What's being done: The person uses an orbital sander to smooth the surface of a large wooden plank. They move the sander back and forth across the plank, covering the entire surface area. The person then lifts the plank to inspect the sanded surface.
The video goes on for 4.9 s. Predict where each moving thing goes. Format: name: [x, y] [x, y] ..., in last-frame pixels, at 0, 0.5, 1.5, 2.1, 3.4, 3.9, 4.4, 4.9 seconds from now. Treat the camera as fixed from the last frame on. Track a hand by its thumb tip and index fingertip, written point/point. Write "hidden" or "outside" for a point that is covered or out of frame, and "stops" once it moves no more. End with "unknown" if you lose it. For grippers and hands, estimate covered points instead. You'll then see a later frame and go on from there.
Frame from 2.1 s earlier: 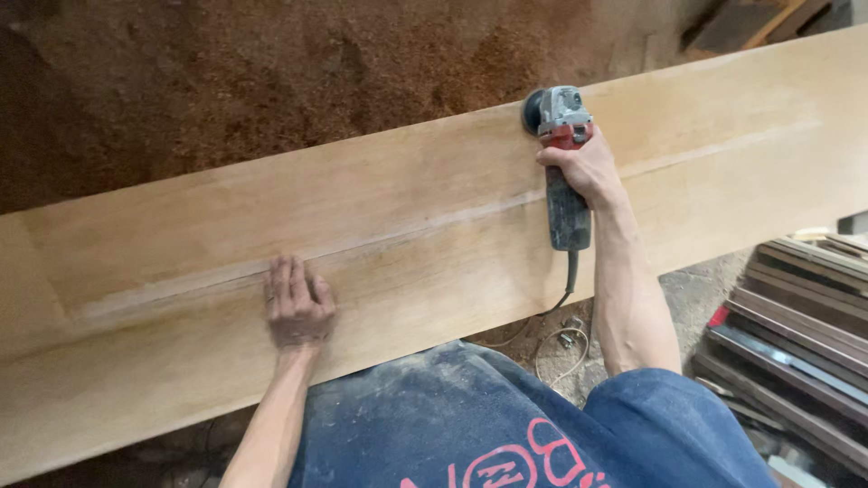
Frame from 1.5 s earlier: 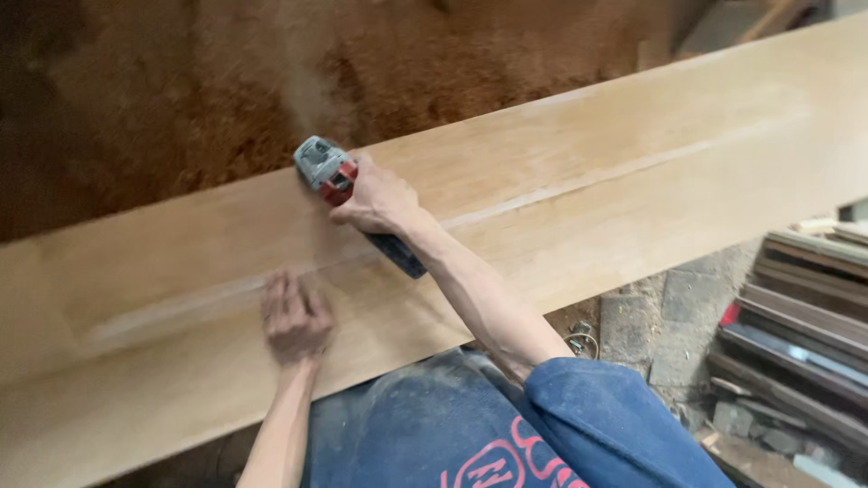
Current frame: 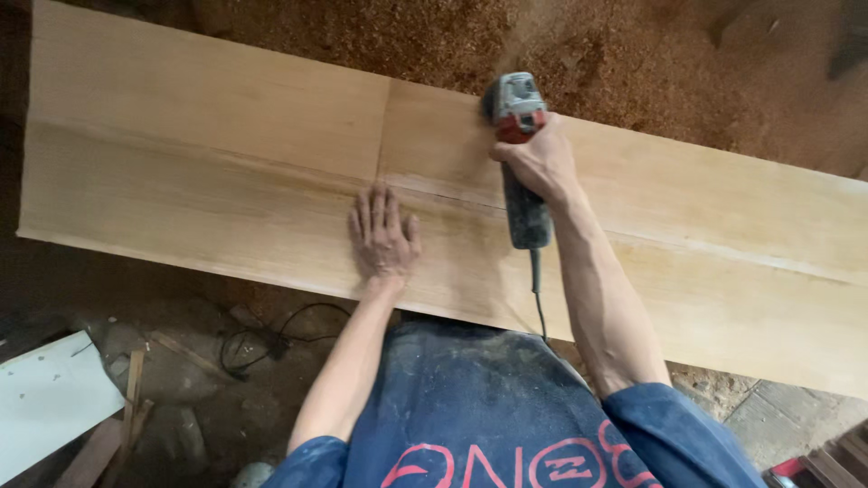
red and grey corded sander: [522, 152] [551, 167] [524, 272] [601, 334] [325, 258] [427, 263] [339, 218] [380, 184]
left hand: [411, 217]/[386, 188] [410, 215]/[385, 186] [400, 219]/[381, 184] [407, 222]/[386, 179] [278, 204]/[270, 168] [293, 206]/[275, 164] stops
right hand: [498, 151]/[526, 131] [524, 164]/[543, 141] [505, 276]/[544, 243] [582, 326]/[617, 316] [307, 266]/[352, 236] [400, 260]/[437, 243] [313, 217]/[360, 185] [358, 183]/[391, 162]

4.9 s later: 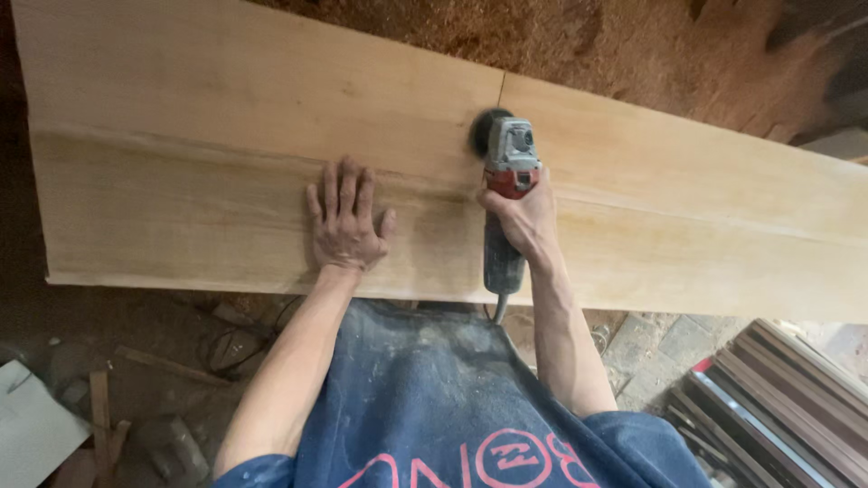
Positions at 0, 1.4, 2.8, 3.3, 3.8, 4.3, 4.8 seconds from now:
red and grey corded sander: [509, 197] [535, 143] [597, 190] [504, 208] [567, 251] [486, 208] [544, 185]
left hand: [391, 213]/[367, 169] [388, 213]/[366, 170] [387, 210]/[366, 172] [385, 209]/[364, 168] [388, 206]/[375, 174] [435, 41]/[421, 22] [426, 46]/[404, 77]
right hand: [486, 196]/[516, 172] [512, 137]/[536, 116] [575, 181]/[591, 162] [487, 202]/[489, 180] [551, 245]/[557, 226] [472, 202]/[508, 179] [525, 171]/[545, 162]

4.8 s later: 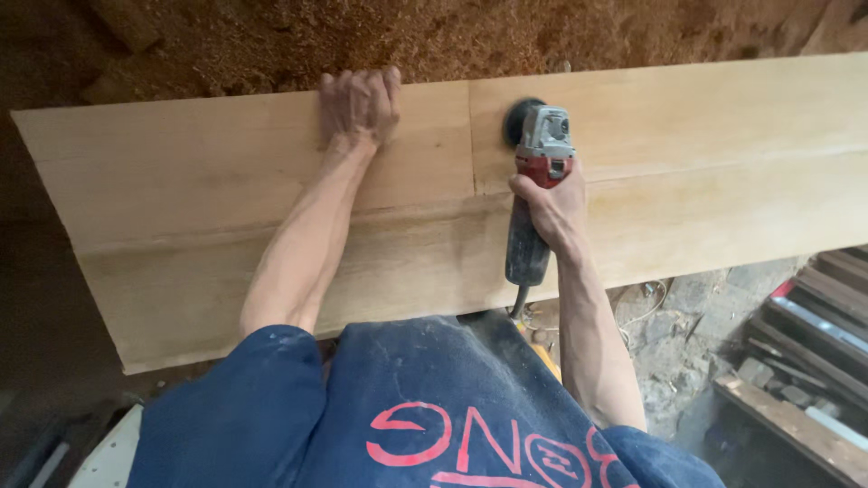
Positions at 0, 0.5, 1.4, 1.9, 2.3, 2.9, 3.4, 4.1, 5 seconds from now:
red and grey corded sander: [538, 187] [501, 172] [599, 140] [553, 136] [508, 134] [555, 155] [552, 190] [488, 230] [499, 215]
right hand: [515, 179]/[536, 161] [479, 171]/[503, 148] [577, 132]/[598, 110] [531, 127]/[549, 104] [482, 133]/[491, 115] [529, 151]/[540, 133] [523, 187]/[540, 160] [475, 233]/[505, 204] [480, 217]/[508, 185]

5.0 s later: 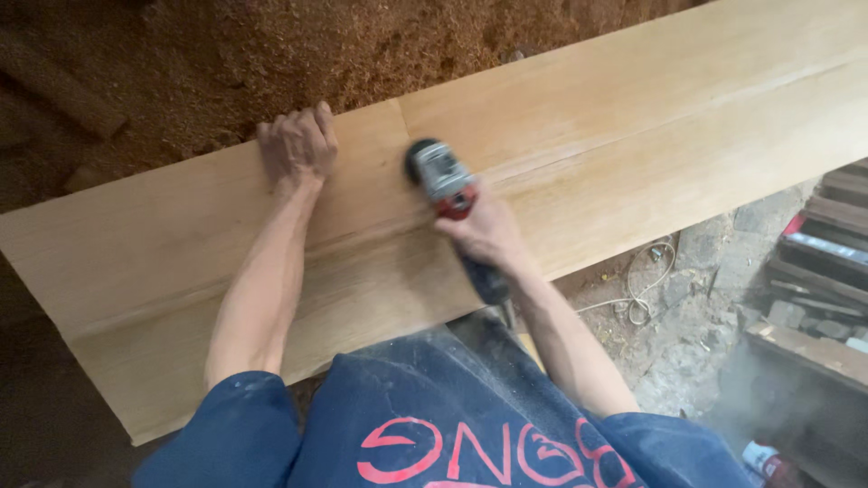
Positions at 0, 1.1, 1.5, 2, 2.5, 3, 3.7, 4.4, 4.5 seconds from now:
red and grey corded sander: [460, 217] [572, 132] [435, 160] [614, 142] [574, 198] [489, 223] [452, 213] [507, 228] [494, 239]
left hand: [321, 103]/[317, 129] [324, 106]/[324, 140] [322, 108]/[320, 132] [362, 129]/[343, 90] [454, 195]/[425, 143] [383, 239]/[364, 205] [356, 227]/[317, 196] [352, 156]/[324, 124] [355, 126]/[327, 94]
right hand: [440, 223]/[463, 186] [541, 128]/[552, 109] [419, 167]/[436, 127] [608, 131]/[609, 119] [559, 192]/[570, 170] [465, 232]/[486, 196] [431, 219]/[452, 183] [478, 232]/[502, 200] [468, 242]/[497, 207]

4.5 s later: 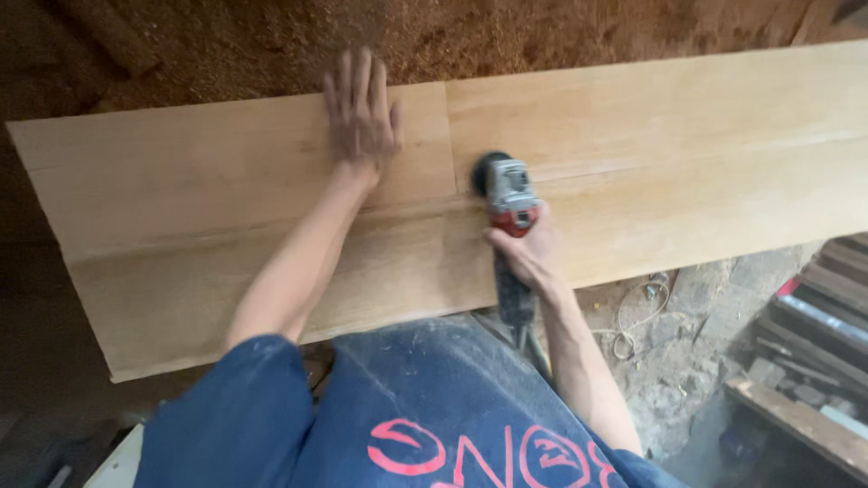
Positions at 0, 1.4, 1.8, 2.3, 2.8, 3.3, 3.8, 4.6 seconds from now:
red and grey corded sander: [514, 233] [530, 147] [564, 134] [638, 112] [495, 124] [519, 166] [440, 195] [569, 230]
left hand: [397, 96]/[375, 58] [404, 66]/[393, 103] [395, 70]/[382, 112] [398, 67]/[389, 92] [406, 70]/[392, 107] [400, 66]/[394, 99] [345, 102]/[334, 70] [334, 183]/[297, 154]
right hand: [489, 231]/[522, 203] [504, 141]/[521, 117] [541, 130]/[566, 99] [620, 101]/[627, 88] [469, 124]/[481, 112] [494, 164]/[521, 135] [424, 201]/[453, 164] [547, 223]/[570, 200]

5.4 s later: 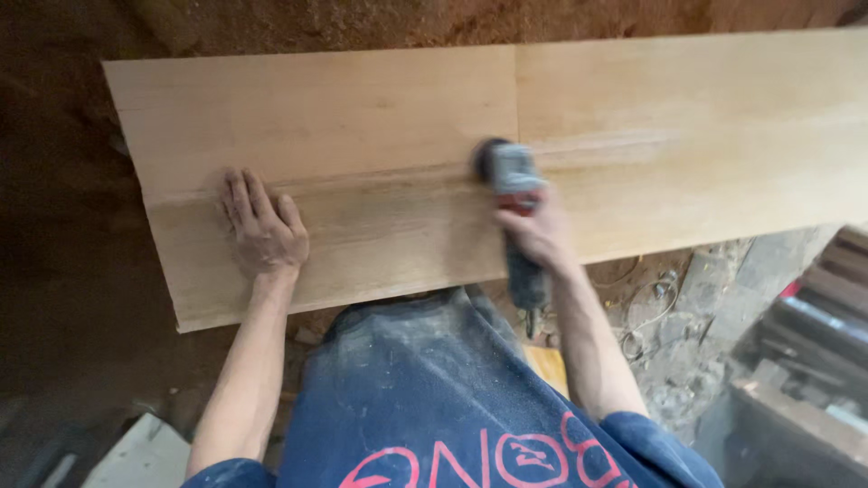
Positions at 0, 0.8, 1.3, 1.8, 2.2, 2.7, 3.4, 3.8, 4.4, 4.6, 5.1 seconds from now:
red and grey corded sander: [518, 217] [377, 196] [434, 159] [452, 136] [567, 153] [461, 218] [446, 196] [253, 197] [423, 142] [504, 138] [329, 108]
left hand: [286, 198]/[247, 172] [289, 195]/[260, 173] [318, 204]/[288, 169] [311, 205]/[278, 173] [309, 202]/[276, 171] [347, 217]/[311, 180] [280, 202]/[222, 187] [202, 209]/[147, 207] [265, 215]/[235, 185] [264, 215]/[235, 185] [257, 206]/[215, 183]
right hand: [497, 214]/[517, 191] [353, 201]/[375, 165] [411, 155]/[429, 133] [427, 140]/[442, 115] [542, 144]/[555, 129] [443, 225]/[469, 186] [422, 197]/[441, 167] [217, 206]/[249, 161] [395, 141]/[412, 118] [477, 131]/[487, 115] [293, 108]/[309, 94]

